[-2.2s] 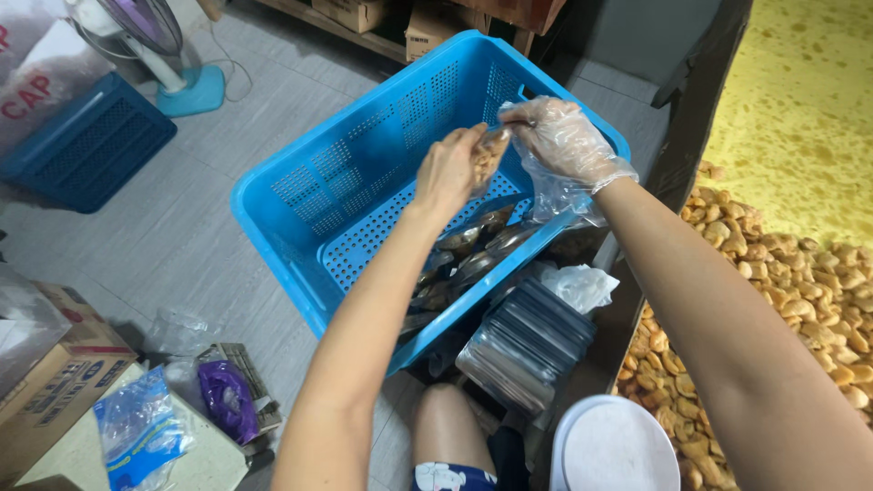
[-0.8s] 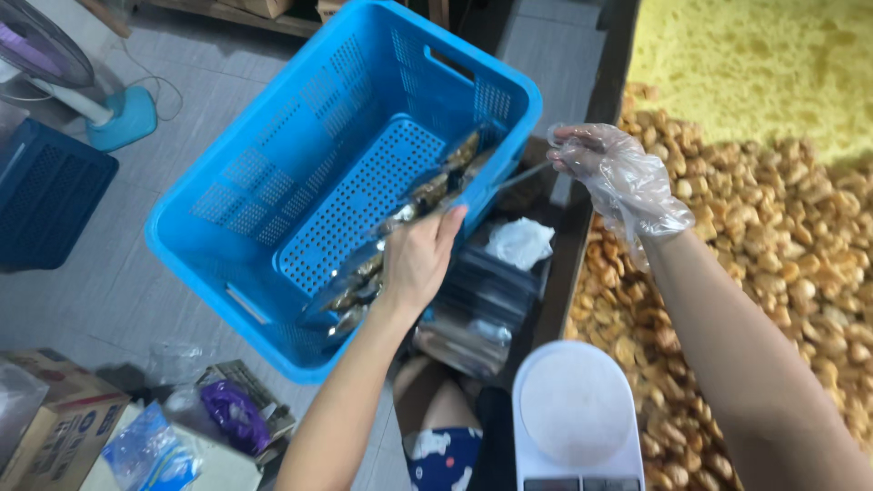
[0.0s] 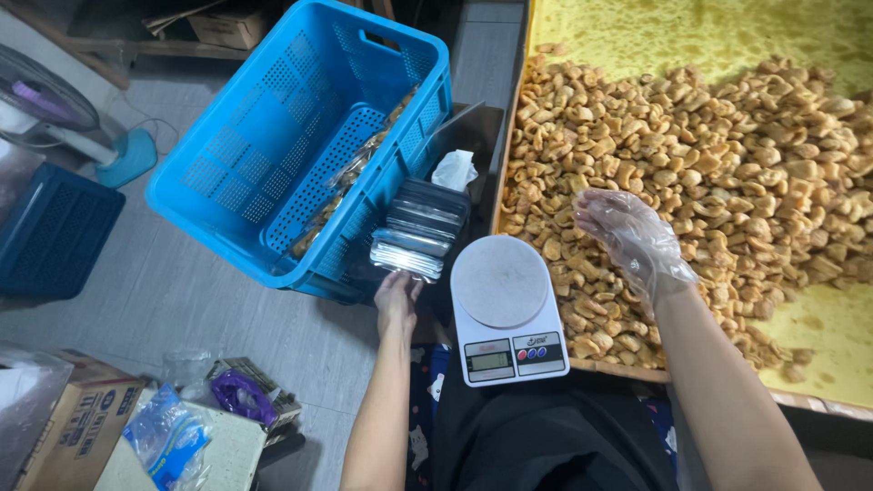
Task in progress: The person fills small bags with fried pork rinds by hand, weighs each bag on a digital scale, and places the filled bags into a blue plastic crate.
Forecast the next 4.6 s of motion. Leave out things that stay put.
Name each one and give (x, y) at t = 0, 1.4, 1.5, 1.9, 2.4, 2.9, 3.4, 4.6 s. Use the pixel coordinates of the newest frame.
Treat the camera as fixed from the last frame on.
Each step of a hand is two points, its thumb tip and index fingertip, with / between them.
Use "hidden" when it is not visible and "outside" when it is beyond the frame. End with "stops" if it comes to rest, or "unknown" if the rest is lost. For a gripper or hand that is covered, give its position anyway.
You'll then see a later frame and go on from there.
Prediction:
clear silver-backed pouch: (405, 262) (664, 220) (666, 235) (665, 243) (662, 223) (704, 216) (775, 259) (676, 246)
left hand: (404, 272)/(403, 268) (672, 280)/(676, 270) (670, 282)/(683, 274) (686, 284)/(700, 277) (648, 269)/(684, 222) (691, 267)/(664, 212) (584, 191)/(583, 185) (598, 223)/(599, 225)
right hand: (595, 204)/(587, 195) (680, 279)/(667, 282) (678, 281)/(667, 280) (690, 290)/(680, 285) (696, 267)/(684, 272) (702, 271)/(729, 223) (839, 267)/(807, 257) (784, 278)/(767, 258)

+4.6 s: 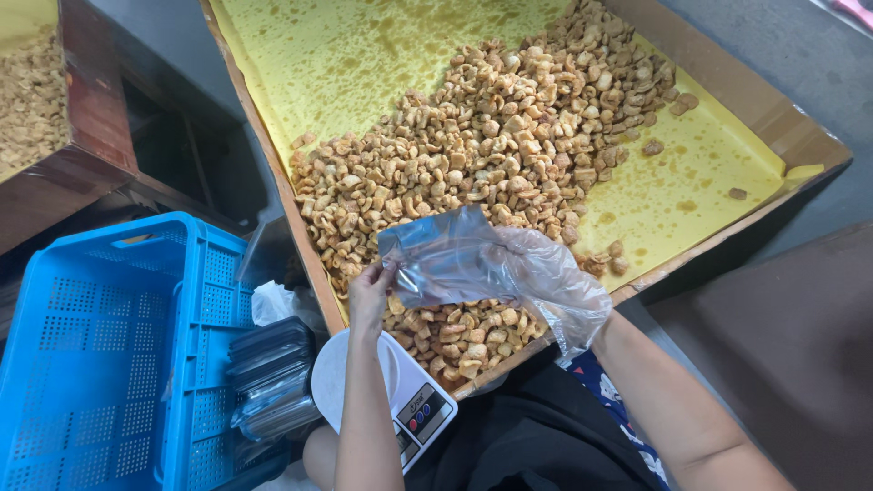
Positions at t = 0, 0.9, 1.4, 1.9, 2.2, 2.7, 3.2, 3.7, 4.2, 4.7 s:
clear silver-backed pouch: (439, 256) (446, 244) (405, 226) (367, 239) (353, 251) (363, 251) (424, 227) (426, 229) (397, 232) (394, 243)
handful of fried pork rinds: hidden hidden hidden hidden hidden (435, 270) (427, 175) (408, 203) hidden hidden
left hand: (393, 266)/(398, 265) (389, 257)/(395, 255) (383, 237)/(403, 217) (344, 263)/(346, 217) (327, 275)/(328, 228) (340, 276)/(341, 229) (415, 246)/(408, 207) (417, 233)/(405, 194) (381, 246)/(364, 199) (376, 251)/(360, 210)
right hand: (486, 253)/(473, 241) (484, 232)/(473, 234) (429, 241)/(396, 229) (438, 222)/(438, 228) (442, 312)/(406, 262) (437, 290)/(427, 265) (425, 141)/(414, 137) (388, 165)/(380, 153) (488, 222)/(525, 196) (490, 273)/(496, 229)

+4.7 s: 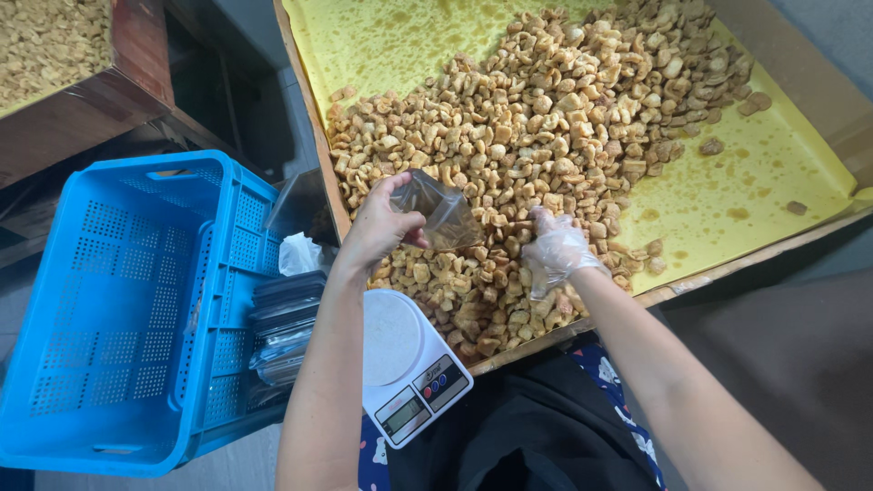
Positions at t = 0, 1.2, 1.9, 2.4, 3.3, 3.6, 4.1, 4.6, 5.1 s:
clear silver-backed pouch: (439, 213) (469, 196) (439, 203) (427, 206) (466, 209) (461, 211) (445, 228) (454, 234) (456, 171)
handful of fried pork rinds: (532, 230) (456, 153) hidden hidden hidden hidden hidden hidden hidden
handful of fried pork rinds: hidden hidden hidden (492, 264) (463, 123) (450, 178) hidden hidden hidden
left hand: (421, 219)/(407, 175) (459, 201)/(442, 155) (423, 205)/(411, 162) (413, 210)/(398, 166) (454, 217)/(445, 173) (450, 207)/(441, 165) (434, 204)/(442, 167) (434, 217)/(446, 178) (408, 225)/(416, 215)
right hand: (527, 255)/(538, 210) (470, 99)/(453, 104) (507, 292)/(494, 233) (513, 292)/(486, 259) (490, 74)/(453, 90) (435, 145)/(429, 140) (481, 199)/(450, 196) (461, 196)/(440, 175) (487, 134)/(487, 122)

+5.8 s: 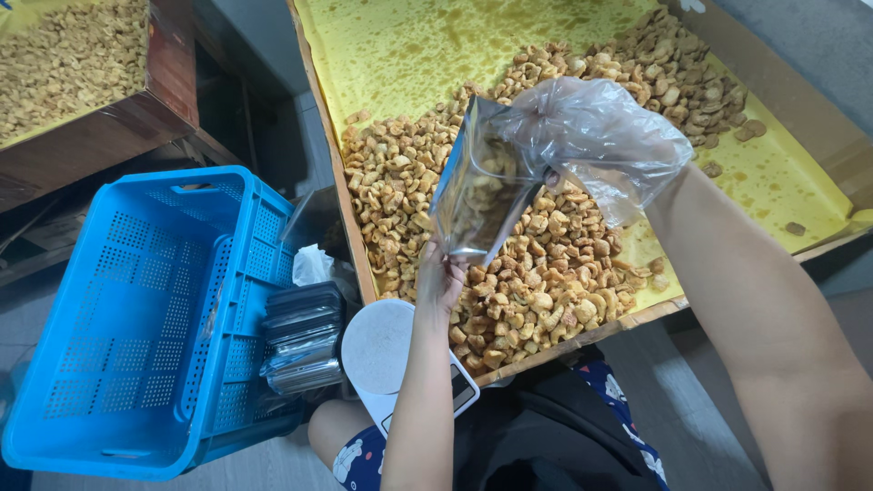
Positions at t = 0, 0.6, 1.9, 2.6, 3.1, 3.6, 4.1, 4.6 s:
clear silver-backed pouch: (482, 181) (474, 182) (439, 211) (457, 218) (462, 228) (415, 246) (350, 333) (342, 341)
small handful of fried pork rinds: hidden hidden (468, 281) (499, 157) (460, 218) hidden hidden hidden
left hand: (440, 236)/(452, 231) (429, 238)/(449, 231) (414, 208)/(420, 178) (436, 214)/(444, 177) (431, 221)/(446, 183) (382, 258)/(387, 214) (308, 342)/(302, 302) (318, 333)/(317, 307)
right hand: (510, 134)/(512, 133) (492, 138)/(493, 131) (481, 304)/(461, 270) (484, 166)/(477, 156) (483, 158)/(475, 142) (504, 221)/(496, 210) (464, 292)/(457, 286) (475, 302)/(469, 295)

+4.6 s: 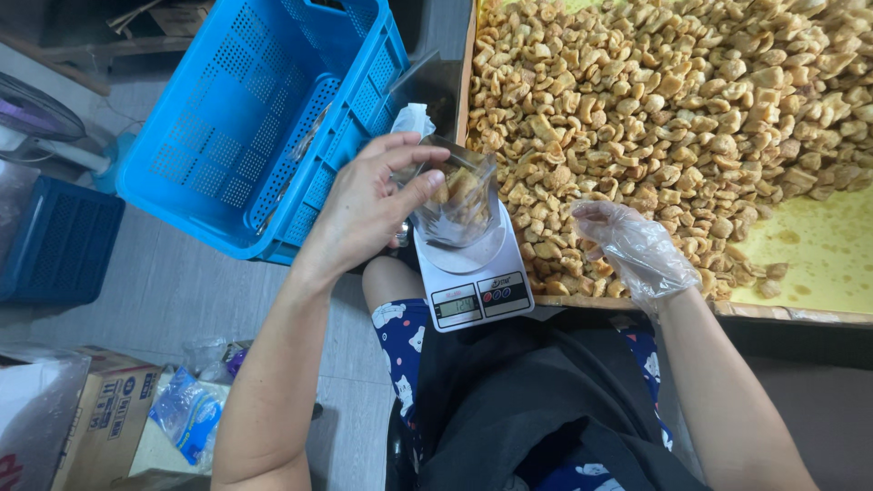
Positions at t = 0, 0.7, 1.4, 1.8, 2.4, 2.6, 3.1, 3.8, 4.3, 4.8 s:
clear silver-backed pouch: (456, 199) (463, 201) (479, 116) (489, 131) (476, 150) (507, 141) (644, 137) (684, 164) (643, 162) (605, 183)
single fried pork rind: hidden hidden hidden hidden hidden hidden hidden (549, 182) (625, 92) hidden
left hand: (438, 179)/(442, 155) (463, 235)/(445, 187) (447, 55)/(414, 57) (478, 111)/(451, 84) (457, 95)/(434, 97) (499, 132)/(477, 101) (529, 78)/(526, 89) (560, 224)/(554, 216) (583, 118)/(591, 97) (611, 162)/(628, 146)
right hand: (580, 226)/(573, 219) (580, 234)/(572, 227) (548, 191)/(526, 188) (527, 202)/(517, 188) (548, 213)/(517, 221) (555, 185)/(521, 175) (679, 179)/(655, 162) (707, 208)/(696, 200) (683, 201)/(665, 188) (637, 197)/(610, 176)

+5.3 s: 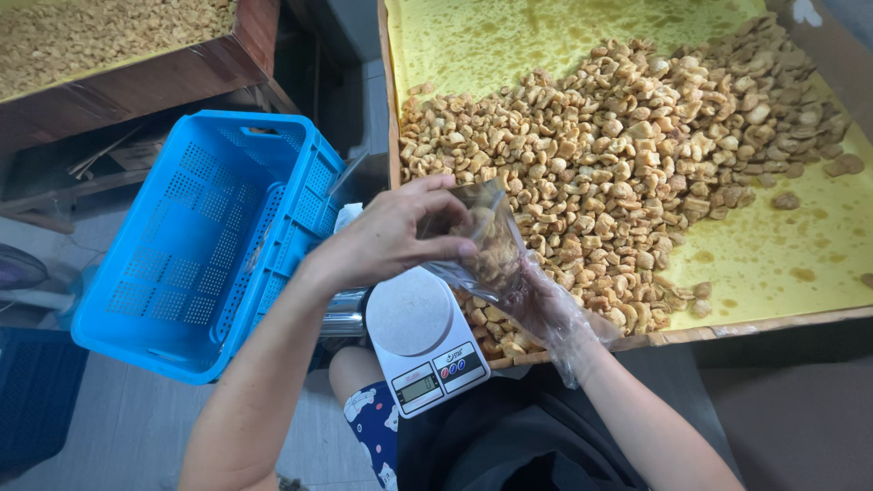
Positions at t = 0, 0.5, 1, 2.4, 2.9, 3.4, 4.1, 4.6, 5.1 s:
clear silver-backed pouch: (482, 243) (450, 341) (458, 406) (465, 405) (461, 400) (350, 255) (204, 216) (142, 226) (153, 212)
left hand: (466, 243)/(458, 224) (435, 283)/(425, 279) (439, 364)/(453, 347) (423, 368)/(417, 363) (409, 360)/(417, 333) (306, 222)/(323, 228) (133, 208)/(125, 208) (111, 257)/(67, 246) (104, 206)/(111, 178)
right hand: (524, 258)/(497, 247) (510, 268)/(480, 257) (454, 352)/(447, 332) (465, 335)/(461, 337) (460, 325)/(460, 324) (338, 204)/(325, 195) (189, 151)/(141, 154) (115, 161)/(102, 154) (135, 160)/(102, 148)

